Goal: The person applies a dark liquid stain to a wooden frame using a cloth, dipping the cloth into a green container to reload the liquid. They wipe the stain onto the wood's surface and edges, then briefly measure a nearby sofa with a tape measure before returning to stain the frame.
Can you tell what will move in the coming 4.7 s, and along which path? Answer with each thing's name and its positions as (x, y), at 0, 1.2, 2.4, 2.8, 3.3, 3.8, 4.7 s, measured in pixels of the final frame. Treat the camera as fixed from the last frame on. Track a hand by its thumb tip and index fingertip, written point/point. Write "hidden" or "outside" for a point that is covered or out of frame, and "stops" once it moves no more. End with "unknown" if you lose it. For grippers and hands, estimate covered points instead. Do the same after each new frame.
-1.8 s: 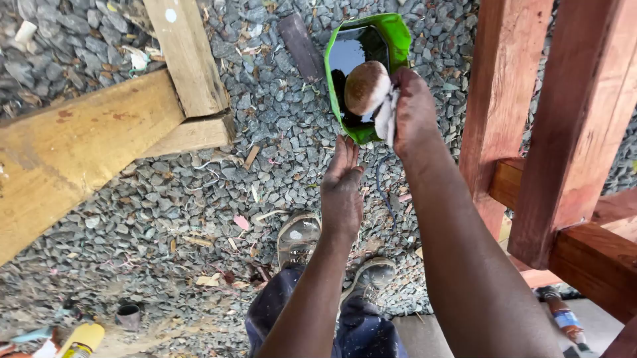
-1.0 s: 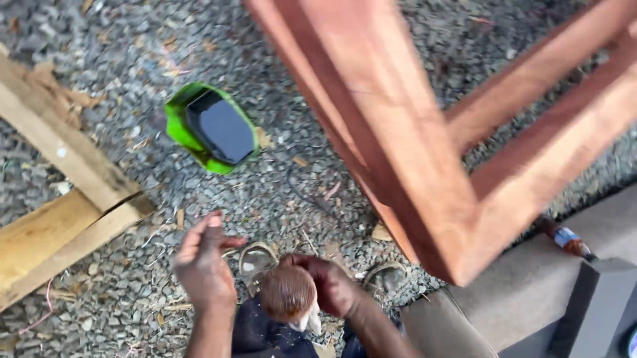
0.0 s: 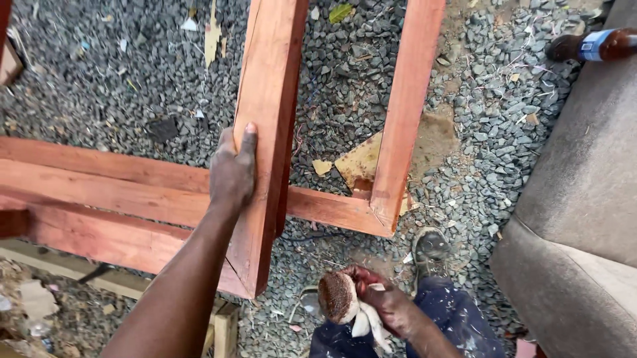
stained white cloth pad: (344, 301) (282, 260) (283, 313) (313, 45) (286, 274) (309, 185) (297, 298)
left hand: (250, 126)/(247, 141) (256, 121)/(249, 136) (260, 122)/(254, 132) (257, 123)/(251, 139) (256, 121)/(252, 136) (260, 118)/(252, 134) (165, 186)/(166, 166)
right hand: (357, 289)/(338, 279) (288, 274)/(288, 246) (281, 317)/(285, 298) (318, 47)/(319, 32) (284, 277)/(287, 271) (307, 167)/(304, 176) (302, 287)/(298, 281)

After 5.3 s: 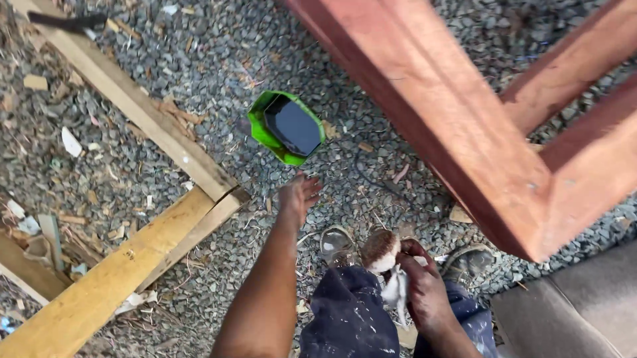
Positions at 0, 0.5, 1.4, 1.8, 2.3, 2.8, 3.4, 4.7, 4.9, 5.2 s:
green plastic stain container: (287, 127) (303, 147) (633, 316) outside outside outside outside outside outside outside
stained white cloth pad: (384, 259) (378, 267) outside outside outside outside outside outside outside outside
left hand: (303, 179)/(303, 173) (297, 192)/(298, 187) (545, 321)/(539, 334) outside outside outside outside outside outside outside
right hand: (399, 256)/(400, 249) (390, 264)/(396, 257) outside outside outside outside outside outside outside outside

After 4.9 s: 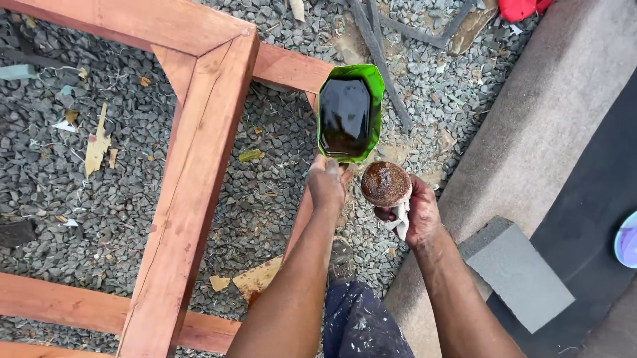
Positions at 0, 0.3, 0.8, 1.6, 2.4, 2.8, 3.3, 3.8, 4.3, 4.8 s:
stained white cloth pad: (387, 188) (393, 177) (327, 188) (210, 257) (206, 290) (257, 86) (215, 251) (256, 104) (252, 130) (251, 142)
left hand: (335, 159)/(331, 152) (331, 160)/(322, 153) (181, 113)/(172, 109) (189, 143)/(188, 151) (193, 145)/(157, 123) (197, 144)/(181, 136) (193, 143)/(166, 137) (196, 141)/(185, 142) stops
right hand: (396, 179)/(388, 182) (402, 169)/(395, 174) (333, 186)/(325, 176) (206, 256)/(212, 248) (204, 285)/(213, 261) (251, 100)/(255, 86) (217, 254)/(216, 238) (254, 105)/(256, 100) (251, 130)/(255, 125) (255, 134)/(240, 136)

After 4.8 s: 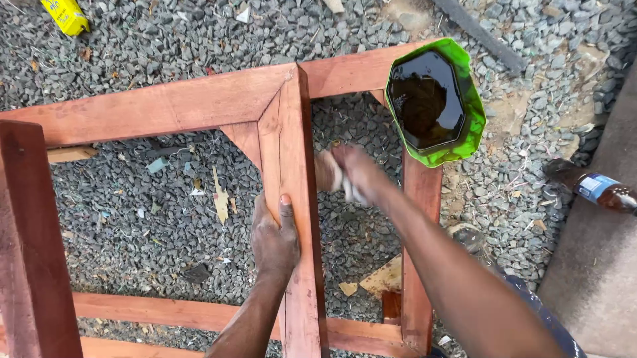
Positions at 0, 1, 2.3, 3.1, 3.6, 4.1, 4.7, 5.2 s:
stained white cloth pad: (331, 172) (316, 71) (320, 255) (410, 153) (419, 97) (418, 100) (423, 119) (422, 125)
left hand: (284, 197)/(276, 192) (282, 198)/(278, 197) (271, 203)/(275, 196) (289, 210)/(274, 181) (293, 207)/(280, 181) stops
right hand: (333, 163)/(319, 170) (325, 64)/(308, 55) (316, 267)/(311, 252) (399, 154)/(410, 132) (426, 105)/(416, 86) (427, 108)/(416, 89) (430, 112)/(435, 111) (424, 113)/(426, 114)

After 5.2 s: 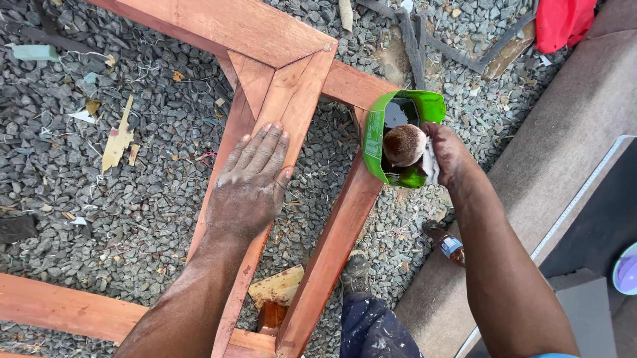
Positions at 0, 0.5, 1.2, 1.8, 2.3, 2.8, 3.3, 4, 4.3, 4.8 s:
stained white cloth pad: (408, 147) (412, 148) (411, 147) (404, 149) (404, 151) (405, 148) (410, 172) (329, 213) (291, 187) (302, 79)
left hand: (290, 167)/(287, 135) (289, 166)/(285, 134) (291, 168)/(282, 134) (288, 171)/(280, 135) (289, 170)/(281, 134) (299, 170)/(287, 131) (308, 168)/(298, 128) (329, 19)/(311, 21) (362, 23)/(327, 25) (370, 25)/(338, 9)
right hand: (415, 138)/(414, 140) (414, 133)/(412, 137) (416, 132)/(409, 134) (407, 133)/(403, 135) (412, 133)/(407, 137) (409, 131)/(403, 138) (421, 160)/(404, 152) (339, 219)/(329, 194) (291, 195)/(295, 172) (292, 102)/(309, 69)

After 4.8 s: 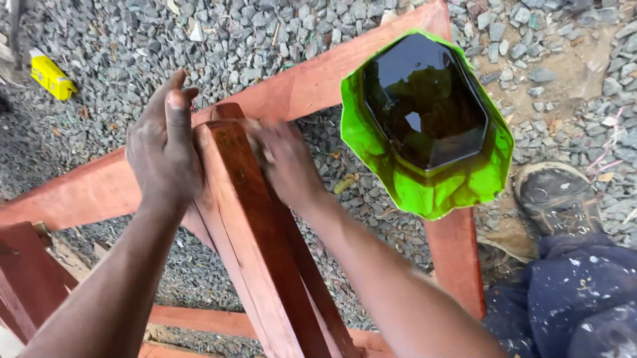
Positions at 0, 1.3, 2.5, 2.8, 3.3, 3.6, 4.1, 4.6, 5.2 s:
stained white cloth pad: (255, 137) (295, 197) (212, 94) (223, 88) (258, 146) (228, 79) (208, 99) (215, 82) (219, 95)
left hand: (173, 100)/(183, 71) (167, 87)/(158, 54) (133, 94)/(101, 63) (128, 93)/(102, 61) (117, 95)/(98, 66) (103, 96)/(91, 70) (122, 94)/(104, 72) (129, 93)/(109, 73) (131, 94)/(112, 74)
right hand: (268, 162)/(248, 126) (290, 202)/(280, 181) (218, 83)/(195, 86) (227, 77)/(212, 70) (275, 162)/(253, 124) (221, 87)/(215, 71) (222, 119)/(202, 107) (222, 96)/(202, 72) (235, 78)/(223, 86)

